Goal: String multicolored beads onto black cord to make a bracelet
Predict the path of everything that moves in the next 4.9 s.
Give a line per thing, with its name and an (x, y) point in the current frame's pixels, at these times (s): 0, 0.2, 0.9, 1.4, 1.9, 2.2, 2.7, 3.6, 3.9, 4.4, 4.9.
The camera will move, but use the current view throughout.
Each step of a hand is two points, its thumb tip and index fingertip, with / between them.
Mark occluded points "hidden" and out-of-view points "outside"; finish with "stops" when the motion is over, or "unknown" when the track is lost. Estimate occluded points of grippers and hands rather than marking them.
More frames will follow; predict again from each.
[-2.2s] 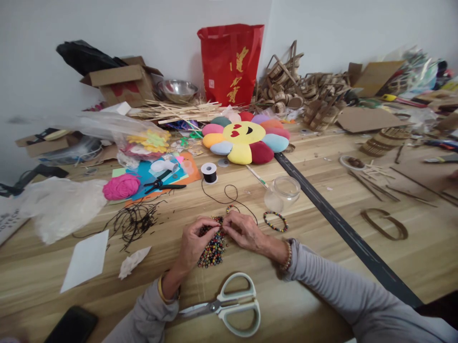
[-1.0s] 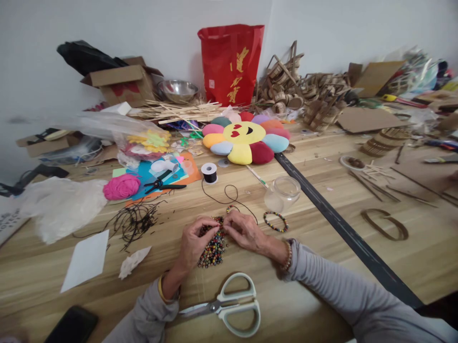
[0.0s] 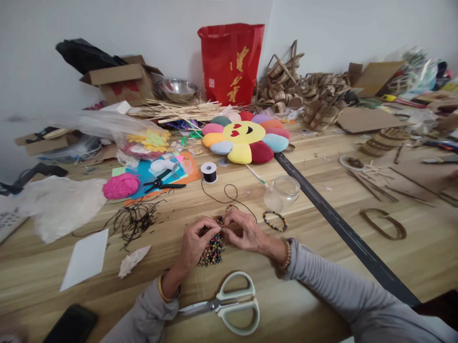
left hand: (219, 228)/(218, 233) (220, 229)/(219, 232) (224, 233)/(229, 233) (223, 230)/(228, 234) (212, 230)/(214, 230) (211, 234)/(213, 235) (212, 233)/(214, 235) (214, 232)/(215, 234) stops
right hand: (227, 231)/(226, 229) (227, 234)/(226, 229) (228, 217)/(231, 220) (227, 219)/(229, 223) (224, 228)/(223, 231) (222, 233)/(218, 236) stops

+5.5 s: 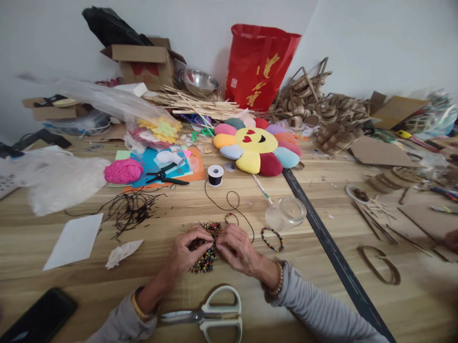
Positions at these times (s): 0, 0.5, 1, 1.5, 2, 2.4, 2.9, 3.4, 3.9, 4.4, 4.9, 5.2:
left hand: (212, 243)/(212, 244) (213, 246)/(212, 247) (215, 248)/(211, 252) (213, 245)/(210, 248) (216, 245)/(223, 242) (220, 245)/(224, 244) (215, 235)/(218, 238) stops
right hand: (219, 246)/(218, 249) (218, 247)/(216, 248) (217, 250)/(214, 249) (219, 254)/(217, 246) (226, 236)/(223, 237) (225, 235)/(223, 238) (225, 235)/(222, 238) stops

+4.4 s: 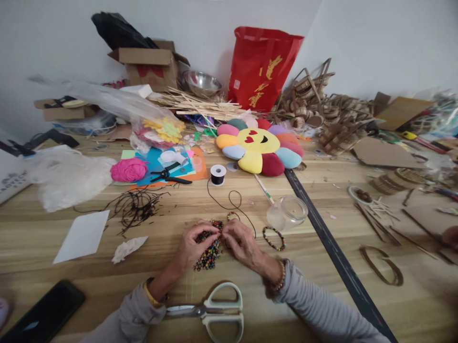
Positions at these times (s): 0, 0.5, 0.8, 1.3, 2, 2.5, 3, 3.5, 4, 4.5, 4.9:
left hand: (218, 235)/(219, 234) (217, 235)/(219, 234) (217, 235)/(219, 234) (217, 235)/(219, 234) (217, 235)/(219, 234) (219, 237)/(220, 236) (220, 238)/(217, 242) (218, 235)/(215, 240) (220, 236)/(218, 240) (221, 243)/(222, 245) (221, 245)/(222, 245)
right hand: (226, 234)/(224, 238) (226, 234)/(223, 239) (226, 234)/(224, 239) (226, 234)/(224, 239) (226, 234)/(223, 240) (222, 239)/(221, 239) (221, 241)/(219, 239) (227, 242)/(226, 234) (226, 234)/(224, 238) (232, 225)/(232, 229) (234, 222)/(234, 226)

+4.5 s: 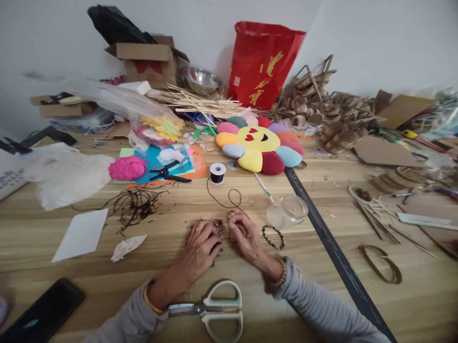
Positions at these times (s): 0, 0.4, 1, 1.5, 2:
left hand: (221, 242)/(222, 244) (221, 243)/(221, 244) (217, 232)/(218, 234) stops
right hand: (232, 223)/(231, 228) (233, 221)/(234, 224) (228, 229)/(226, 234) (225, 232)/(222, 236) (225, 233)/(222, 237)

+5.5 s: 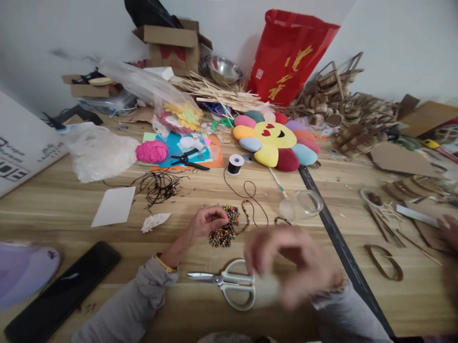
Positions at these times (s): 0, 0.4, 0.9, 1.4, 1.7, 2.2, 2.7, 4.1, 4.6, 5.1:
black cord with strung beads: (245, 204) (250, 201) stops
small bead: hidden hidden hidden hidden (236, 228) (230, 215) (230, 217) (231, 220) stops
left hand: (229, 222)/(225, 224) (234, 219)/(229, 222) (237, 236)/(237, 235) (234, 236)/(236, 239) (236, 227)/(237, 231) (229, 217)/(227, 215) (229, 220)/(229, 218) (231, 221)/(229, 220) (232, 223)/(228, 225) (232, 219)/(227, 222)
right hand: (257, 276)/(252, 257) (233, 223)/(235, 223) (249, 216)/(248, 220) (243, 220)/(242, 225) (242, 221)/(240, 224) (237, 214)/(235, 218) (237, 218)/(236, 221) (233, 224)/(233, 223) (232, 227)/(234, 225) (236, 228)/(236, 221)

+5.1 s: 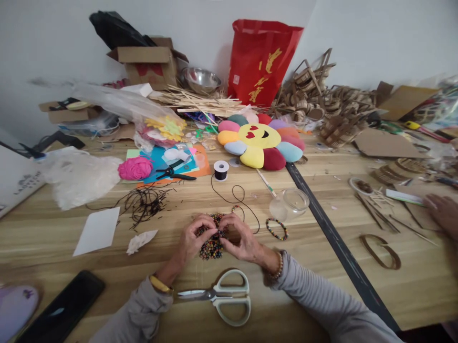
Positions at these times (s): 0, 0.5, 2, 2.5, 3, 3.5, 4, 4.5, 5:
left hand: (217, 229)/(214, 233) (223, 233)/(223, 233) (225, 242)/(226, 242) (227, 243)/(231, 246) (215, 229)/(215, 229) (216, 230)/(216, 230) (217, 230)/(217, 230) (217, 230)/(217, 231) (219, 234)/(216, 234)
right hand: (223, 238)/(222, 231) (227, 224)/(227, 227) (230, 217)/(231, 218) (229, 218)/(231, 218) (226, 228)/(226, 231) (225, 230)/(224, 235) (225, 230)/(224, 234) (224, 231)/(223, 235) (223, 235)/(220, 233)

